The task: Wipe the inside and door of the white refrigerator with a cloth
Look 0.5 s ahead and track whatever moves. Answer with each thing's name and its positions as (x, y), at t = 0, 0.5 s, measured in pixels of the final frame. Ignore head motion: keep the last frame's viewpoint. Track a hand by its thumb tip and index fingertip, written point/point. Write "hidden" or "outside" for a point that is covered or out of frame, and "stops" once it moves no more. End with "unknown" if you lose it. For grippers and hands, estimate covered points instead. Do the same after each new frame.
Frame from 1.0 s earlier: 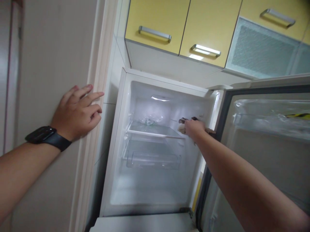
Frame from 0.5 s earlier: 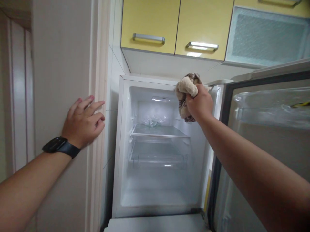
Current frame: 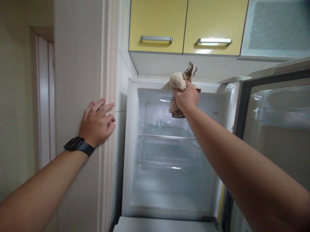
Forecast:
beige patterned cloth: (180, 90) (146, 95)
right hand: (177, 89)/(179, 83) (143, 100)/(142, 93)

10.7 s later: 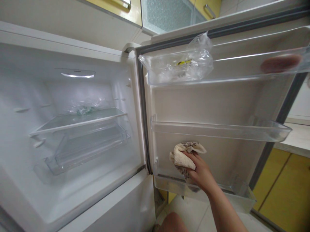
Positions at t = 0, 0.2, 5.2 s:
beige patterned cloth: (186, 157) (186, 157) (256, 189)
right hand: (188, 167)/(182, 152) (188, 167)/(181, 153) (263, 179)/(250, 161)

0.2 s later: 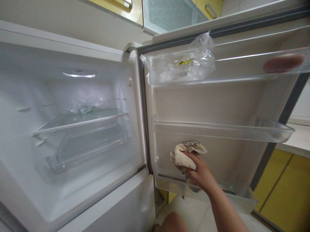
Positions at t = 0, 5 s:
beige patterned cloth: (186, 157) (258, 190)
right hand: (189, 167)/(182, 153) (265, 180)/(252, 162)

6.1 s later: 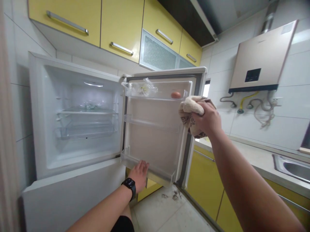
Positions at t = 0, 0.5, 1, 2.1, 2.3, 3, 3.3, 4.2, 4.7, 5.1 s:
beige patterned cloth: (195, 114) (191, 81) (186, 67) (176, 75) (170, 78) (142, 85) (166, 70) (183, 143) (194, 112) (187, 155)
white refrigerator door: (158, 125) (154, 128) stops
left hand: (144, 179)/(148, 164) (131, 186)/(139, 168) (127, 189)/(136, 168) (129, 189)/(139, 167) (129, 189)/(139, 167) (130, 189)/(139, 167) (126, 188)/(136, 168) (122, 189)/(133, 170) (124, 187)/(134, 169) (126, 185)/(136, 169)
right hand: (194, 112)/(194, 106) (185, 86)/(187, 78) (176, 79)/(177, 66) (168, 86)/(171, 77) (165, 93)/(165, 87) (142, 92)/(141, 93) (163, 79)/(163, 74) (179, 148)/(179, 139) (189, 115)/(190, 106) (184, 160)/(183, 149)

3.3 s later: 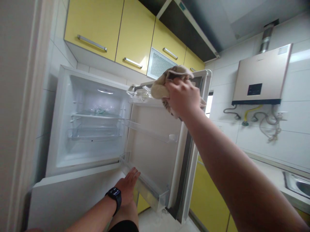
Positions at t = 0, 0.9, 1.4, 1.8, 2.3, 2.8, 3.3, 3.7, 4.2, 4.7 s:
beige patterned cloth: (171, 84) (185, 149) (196, 120) (190, 161) (183, 205) (191, 147) (200, 84) (198, 86) (200, 105) (196, 144)
white refrigerator door: (158, 135) (158, 135) (158, 134) (158, 135) (159, 131) (161, 134) (159, 139) (160, 137) (162, 135) (164, 134)
left hand: (128, 192)/(139, 173) (124, 192)/(136, 174) (126, 191)/(136, 174) (129, 189)/(138, 173) (131, 188)/(139, 173) (133, 189)/(141, 173) (131, 191)/(139, 173) (133, 190)/(142, 172) (139, 187)/(146, 171) (145, 186)/(151, 170)
right hand: (169, 91)/(169, 87) (182, 153)/(182, 145) (191, 122)/(192, 115) (186, 165)/(185, 155) (183, 216)/(177, 199) (189, 149)/(187, 141) (198, 86)/(197, 82) (194, 87)/(198, 85) (196, 102)/(199, 100) (191, 138)/(192, 136)

